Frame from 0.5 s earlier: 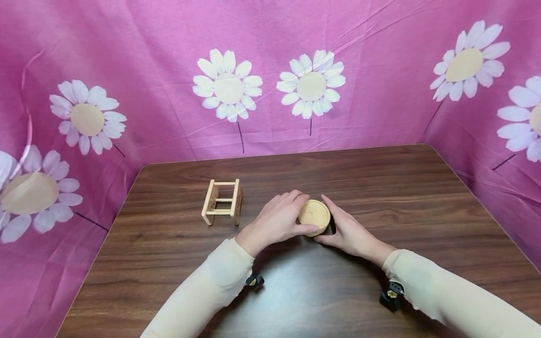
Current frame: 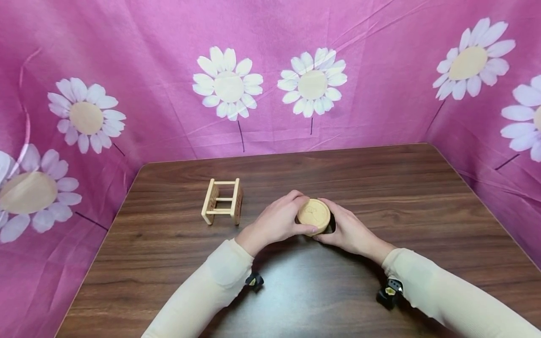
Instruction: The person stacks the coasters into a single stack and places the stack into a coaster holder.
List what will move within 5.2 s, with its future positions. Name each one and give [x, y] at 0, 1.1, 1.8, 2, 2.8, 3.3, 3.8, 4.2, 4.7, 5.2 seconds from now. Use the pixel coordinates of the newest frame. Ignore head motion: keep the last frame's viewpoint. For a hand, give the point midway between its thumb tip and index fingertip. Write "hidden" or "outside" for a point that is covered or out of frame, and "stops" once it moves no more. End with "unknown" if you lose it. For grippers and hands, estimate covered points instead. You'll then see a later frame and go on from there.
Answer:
stack of round wooden coasters: [314, 217] [308, 216] [303, 214] [297, 213] [243, 202] [220, 194] [216, 190] [214, 191] [218, 199] [218, 199]
left hand: [320, 216] [304, 215] [296, 216] [289, 215] [237, 200] [214, 193] [209, 189] [208, 190] [212, 198] [212, 197]
right hand: [322, 220] [322, 218] [317, 215] [311, 213] [257, 199] [233, 191] [228, 187] [226, 188] [229, 198] [233, 195]

